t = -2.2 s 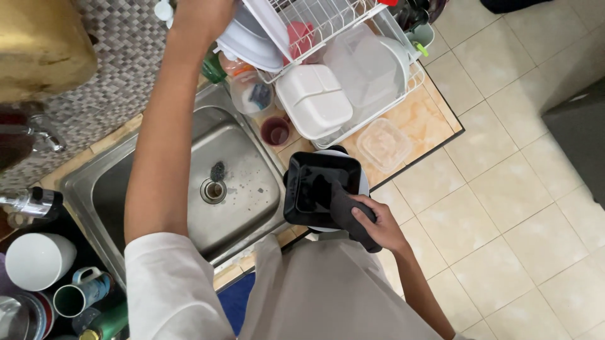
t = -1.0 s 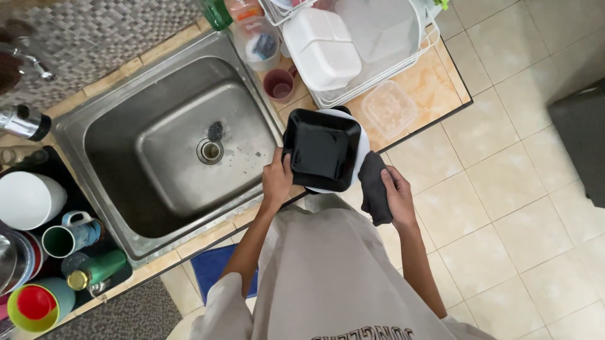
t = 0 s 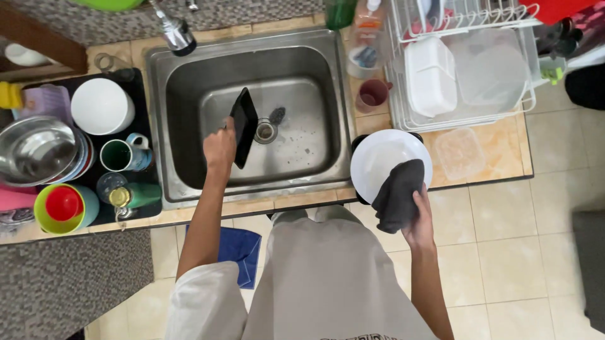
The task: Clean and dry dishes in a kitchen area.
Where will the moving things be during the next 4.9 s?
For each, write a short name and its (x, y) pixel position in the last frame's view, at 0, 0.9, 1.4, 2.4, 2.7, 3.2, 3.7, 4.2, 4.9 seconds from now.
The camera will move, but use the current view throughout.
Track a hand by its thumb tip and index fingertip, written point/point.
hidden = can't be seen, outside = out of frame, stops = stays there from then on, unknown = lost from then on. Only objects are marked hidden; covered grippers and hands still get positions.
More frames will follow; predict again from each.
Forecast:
black square plate: (243, 127) (263, 153) (262, 157) (262, 154) (253, 157) (256, 155) (259, 156) (264, 153) (282, 162)
dark gray cloth: (398, 195) (249, 160) (258, 131) (240, 124) (274, 128) (232, 153) (280, 171) (279, 151) (271, 141)
left hand: (227, 135)/(226, 120) (240, 167)/(242, 159) (236, 172)/(238, 163) (234, 171)/(234, 160) (225, 170)/(227, 162) (231, 174)/(235, 167) (230, 173)/(235, 166) (235, 170)/(240, 165) (249, 180)/(258, 179)
right hand: (417, 191)/(410, 176) (262, 167)/(245, 151) (262, 156)/(251, 138) (246, 142)/(237, 124) (279, 149)/(274, 132) (239, 169)/(233, 145) (296, 176)/(277, 170) (290, 165)/(278, 153) (275, 161)/(274, 148)

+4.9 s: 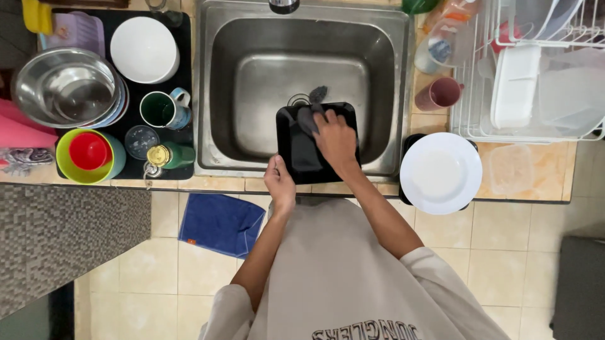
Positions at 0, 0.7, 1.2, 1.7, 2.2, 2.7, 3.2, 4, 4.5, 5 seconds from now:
black square plate: (317, 143) (323, 157) (317, 149) (329, 148) (329, 149) (320, 147) (315, 152) (321, 152) (304, 154) (303, 147)
dark gray cloth: (310, 118) (318, 136) (346, 168) (357, 182) (360, 192) (368, 188) (328, 121) (294, 150) (312, 156) (278, 164)
left hand: (278, 156)/(286, 156) (285, 162)/(290, 160) (288, 162)/(286, 151) (325, 186)/(336, 178) (309, 173)/(288, 151) (277, 153)/(302, 146) (286, 157)/(311, 152) (285, 162)/(301, 150) (272, 163)/(292, 155) (269, 162)/(284, 152)
right hand: (310, 140)/(311, 126) (325, 150)/(324, 133) (340, 170)/(345, 161) (370, 149)/(348, 154) (373, 162)/(358, 168) (368, 162)/(368, 152) (331, 148)/(329, 127) (309, 164)/(296, 144) (323, 163)/(325, 147) (291, 187)/(277, 169)

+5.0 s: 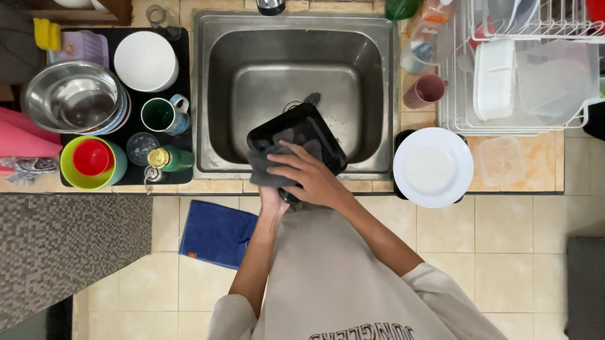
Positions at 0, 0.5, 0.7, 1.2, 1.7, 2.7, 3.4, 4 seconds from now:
black square plate: (297, 151) (298, 154) (314, 160) (305, 168) (295, 167) (273, 142) (276, 150) (281, 142)
dark gray cloth: (272, 164) (346, 133) (321, 120) (307, 127) (315, 130) (273, 167) (251, 146) (319, 193)
left hand: (264, 166)/(278, 156) (256, 163)/(285, 152) (274, 166)/(295, 157) (264, 167)/(287, 161) (254, 169)/(281, 161) (229, 142)/(259, 140) (243, 146)/(263, 146) (271, 175)/(292, 168)
right hand: (285, 186)/(272, 169) (342, 151)/(341, 136) (324, 133)/(324, 114) (309, 148)/(303, 129) (311, 140)/(316, 130) (283, 184)/(267, 163) (264, 160)/(265, 138) (324, 152)/(309, 153)

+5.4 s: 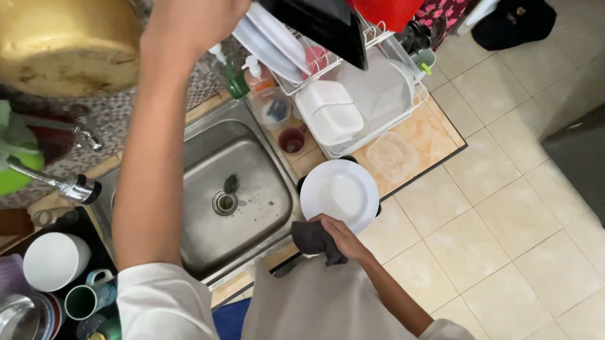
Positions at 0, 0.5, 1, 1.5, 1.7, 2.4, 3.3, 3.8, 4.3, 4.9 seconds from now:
black square plate: hidden (298, 36) (297, 38) (297, 39) (314, 51) stops
dark gray cloth: (317, 241) (342, 226) (344, 223) (358, 223) (371, 219) (384, 226) (388, 220) (346, 217) (260, 225) (210, 234)
white round plate: (339, 196) (339, 196) (339, 196) (339, 196) (339, 196) (347, 202) (322, 198) (230, 217) (211, 242) (231, 240)
right hand: (323, 219)/(311, 226) (356, 204)/(337, 211) (362, 201)/(342, 209) (377, 203)/(355, 208) (392, 202)/(371, 200) (394, 211)/(384, 212) (408, 210)/(384, 209) (366, 207)/(344, 204) (267, 225)/(262, 218) (234, 243)/(210, 245)

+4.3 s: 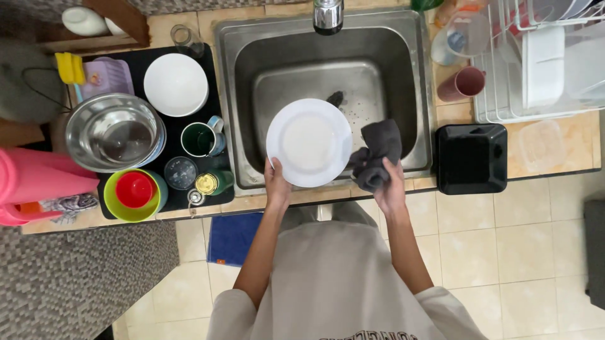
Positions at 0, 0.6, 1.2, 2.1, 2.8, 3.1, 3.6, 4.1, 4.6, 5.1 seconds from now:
dark gray cloth: (376, 154) (314, 135) (311, 156) (319, 152) (362, 137) (372, 145) (343, 101) (307, 122) (297, 120) (302, 154)
white round plate: (309, 143) (324, 152) (322, 144) (316, 145) (300, 112) (295, 100) (330, 133) (326, 140) (332, 130) (323, 138)
left hand: (276, 157)/(279, 148) (288, 165)/(293, 156) (289, 156)/(293, 148) (286, 156)/(289, 147) (285, 126)/(273, 112) (279, 119)/(291, 97) (293, 131)/(294, 123) (284, 140)/(288, 135) (288, 132)/(297, 129) (272, 140)/(286, 137)
right hand: (386, 158)/(381, 149) (331, 156)/(310, 145) (313, 160)/(306, 145) (317, 170)/(313, 134) (354, 144)/(359, 130) (363, 139)/(373, 124) (331, 117)/(343, 90) (302, 134)/(307, 118) (295, 137)/(296, 112) (300, 164)/(294, 147)

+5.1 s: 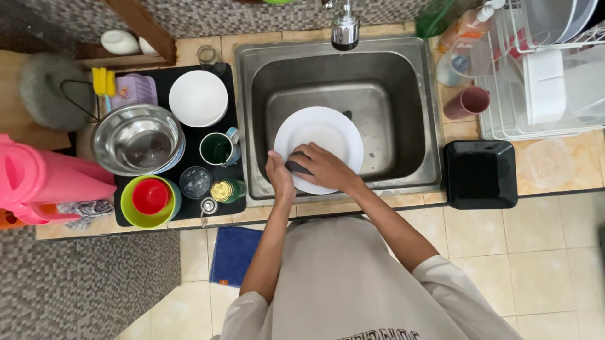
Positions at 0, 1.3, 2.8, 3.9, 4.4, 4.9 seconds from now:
dark gray cloth: (299, 163) (340, 125) (347, 172) (365, 144) (343, 154) (351, 156)
white round plate: (319, 150) (330, 156) (348, 167) (345, 153) (344, 153) (329, 136)
left hand: (270, 152)/(284, 150) (290, 156)/(303, 160) (300, 168)/(312, 170) (298, 147)/(310, 143) (301, 143)/(309, 144) (308, 150)/(321, 135)
right hand: (297, 173)/(291, 158) (334, 135)/(336, 125) (333, 184)/(335, 176) (333, 169)/(336, 166) (327, 167)/(329, 163) (362, 127)/(355, 125)

